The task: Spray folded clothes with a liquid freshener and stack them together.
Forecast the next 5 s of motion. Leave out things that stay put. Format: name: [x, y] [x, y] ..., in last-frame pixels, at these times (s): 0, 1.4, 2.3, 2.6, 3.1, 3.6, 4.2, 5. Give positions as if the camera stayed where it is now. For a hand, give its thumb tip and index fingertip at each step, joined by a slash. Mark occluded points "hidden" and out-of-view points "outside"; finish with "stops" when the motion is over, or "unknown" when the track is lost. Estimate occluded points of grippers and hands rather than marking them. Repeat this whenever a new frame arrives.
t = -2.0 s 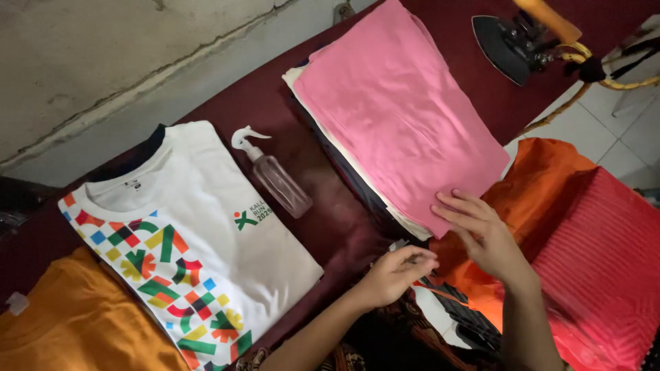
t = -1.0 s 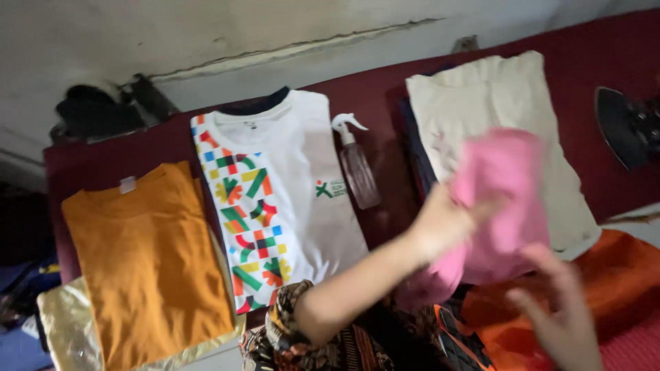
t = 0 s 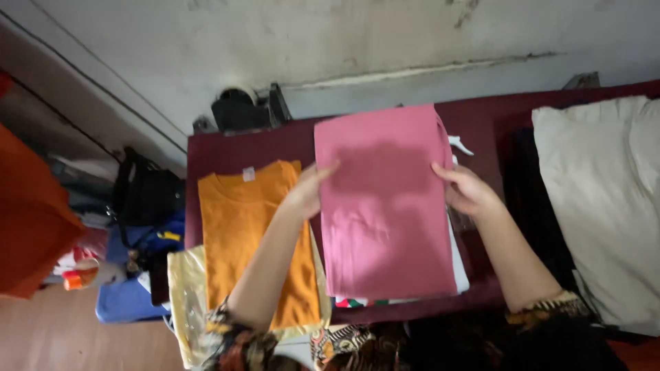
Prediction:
folded pink garment: [386, 204] [377, 214] [377, 214] [377, 214] [377, 214] [377, 214] [377, 214] [391, 226]
clear spray bottle: [459, 155] [459, 155] [459, 195] [484, 194] [426, 192] [430, 267] [490, 314] [442, 250]
left hand: [336, 163]/[341, 157] [438, 310]/[439, 254] [337, 262]/[327, 238] [337, 284]/[322, 264] [337, 293]/[325, 270] [338, 262]/[323, 234] [352, 154]/[333, 126] [376, 247]/[385, 230]
right hand: [436, 163]/[422, 161] [355, 158]/[357, 131] [447, 193]/[474, 161] [482, 162]/[497, 146] [405, 154]/[409, 136] [408, 243]/[405, 221] [470, 295]/[468, 280] [414, 214]/[410, 197]

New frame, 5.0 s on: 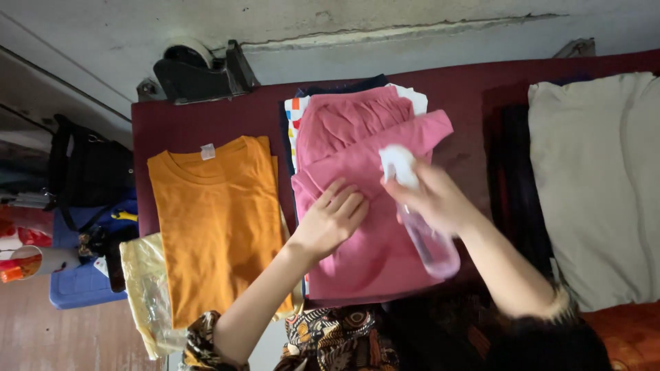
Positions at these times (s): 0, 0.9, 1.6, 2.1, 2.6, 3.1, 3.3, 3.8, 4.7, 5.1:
folded pink garment: [369, 196] [364, 180] [374, 187] stops
clear spray bottle: [423, 218] [447, 167] [469, 198] stops
left hand: [354, 217]/[364, 199] [326, 110]/[311, 83] [371, 154]/[350, 120] [550, 268]/[551, 261] [571, 303]/[560, 308] [578, 307]/[567, 315] [580, 310]/[568, 318] [598, 313]/[582, 322] [650, 306]/[622, 275] outside/[638, 257]
right hand: [394, 182]/[390, 163] [431, 133]/[455, 107] [442, 191]/[436, 155] [648, 335]/[649, 287] outside outside outside outside outside outside

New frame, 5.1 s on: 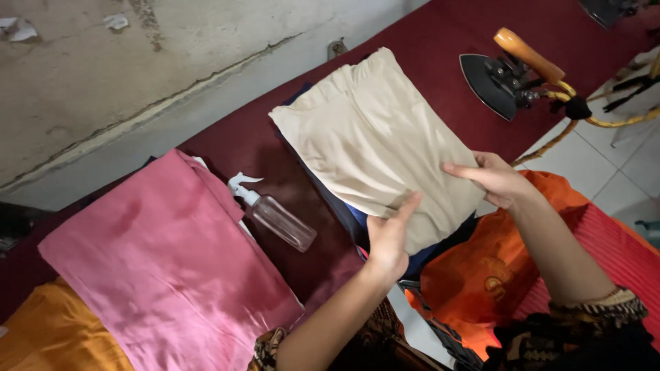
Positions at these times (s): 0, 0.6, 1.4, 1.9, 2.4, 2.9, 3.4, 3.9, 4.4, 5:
clear spray bottle: [276, 216] [276, 216] [276, 216] [276, 216] [276, 216] [276, 216] [276, 216] [267, 181] [220, 229] [235, 265]
folded cream zip garment: [376, 149] [376, 143] [253, 127] [204, 235] [207, 246] [194, 247] [191, 256] stops
left hand: [415, 196]/[402, 184] [403, 169]/[405, 161] [155, 131]/[199, 109] [204, 287]/[212, 271] [213, 335]/[182, 305] [198, 367]/[127, 333] [186, 353]/[113, 347] [290, 284]/[266, 250] [290, 286]/[264, 262] [186, 319]/[133, 315]
right hand: [447, 164]/[442, 163] [443, 150]/[424, 146] [280, 57]/[249, 59] [249, 235]/[243, 220] [294, 268]/[284, 226] [300, 282]/[287, 227] [293, 286]/[280, 229] [265, 182]/[265, 151] [182, 211]/[174, 196] [184, 264]/[181, 247]

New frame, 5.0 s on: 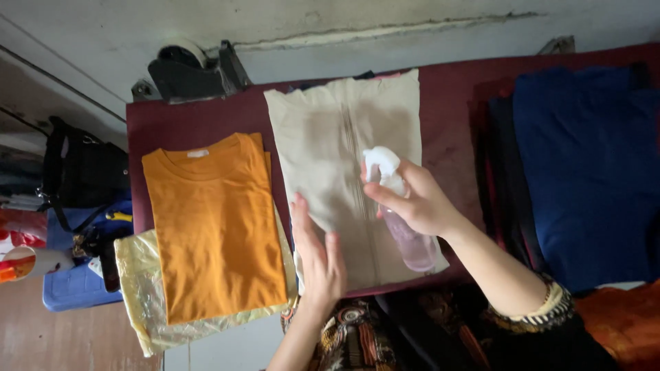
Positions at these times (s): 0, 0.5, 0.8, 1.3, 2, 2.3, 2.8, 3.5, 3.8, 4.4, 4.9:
clear spray bottle: [402, 214] [441, 229] [476, 301] [434, 247] [448, 191] stops
folded blue garment: [590, 173] [590, 173] [590, 173] [590, 173] [590, 173] [590, 173] [590, 173] [612, 213] [626, 216] [580, 218] [553, 261]
left hand: [338, 231]/[302, 201] [324, 238]/[294, 202] [327, 239]/[298, 202] [332, 241]/[302, 200] [359, 184]/[342, 151] [366, 179]/[357, 144] [533, 295]/[532, 269] [622, 297]/[601, 282] [648, 310]/[640, 277] [594, 278]/[589, 245] [537, 297]/[538, 259]
right hand: [372, 187]/[369, 171] [422, 210]/[417, 198] [450, 280]/[442, 267] [395, 227]/[397, 221] [399, 152]/[420, 121] [377, 188]/[382, 154] [603, 352]/[609, 313] [599, 362]/[612, 336] outside/[586, 332] [653, 284]/[612, 262] [618, 301]/[605, 268]

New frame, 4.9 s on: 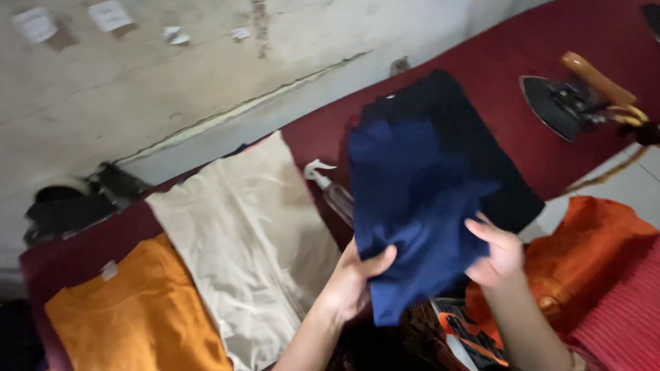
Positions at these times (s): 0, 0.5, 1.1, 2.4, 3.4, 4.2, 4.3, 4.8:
folded blue garment: [418, 216] [289, 212] [267, 241] [265, 238] [244, 239] [228, 247] [232, 246] [240, 249]
left hand: [394, 252]/[395, 222] [221, 238]/[240, 206] [249, 321]/[236, 292] [164, 197]/[155, 201] [244, 341]/[220, 335] [244, 337]/[223, 324] [245, 343]/[223, 329] outside/[220, 349]
right hand: [473, 225]/[457, 204] [340, 186]/[312, 146] [331, 244]/[320, 228] [253, 146]/[262, 120] [352, 269]/[348, 269] [336, 261]/[331, 280] [343, 264]/[336, 280] [356, 292]/[368, 300]

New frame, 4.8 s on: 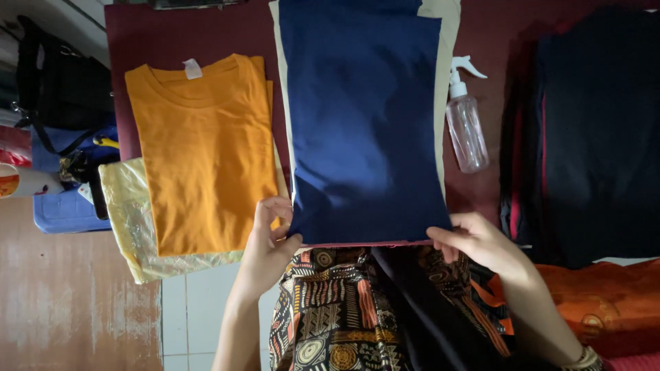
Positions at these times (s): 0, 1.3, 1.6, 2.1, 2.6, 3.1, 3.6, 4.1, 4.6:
clear spray bottle: [465, 124] [468, 123] [453, 103] [454, 138] [435, 219] [466, 236] [460, 255] [452, 147] [456, 163]
left hand: [301, 238]/[292, 208] [408, 208]/[382, 155] [380, 210]/[353, 167] [374, 208]/[345, 164] [355, 210]/[309, 165] [363, 221]/[324, 167] [380, 233]/[337, 170] [395, 228]/[359, 176] [458, 250]/[455, 193]
right hand: [434, 232]/[439, 245] [454, 105]/[484, 83] [430, 74]/[436, 40] [432, 94]/[452, 59] [405, 200]/[410, 156] [456, 213]/[470, 168] [444, 259]/[444, 225] [441, 116]/[472, 92] [630, 280]/[652, 274]

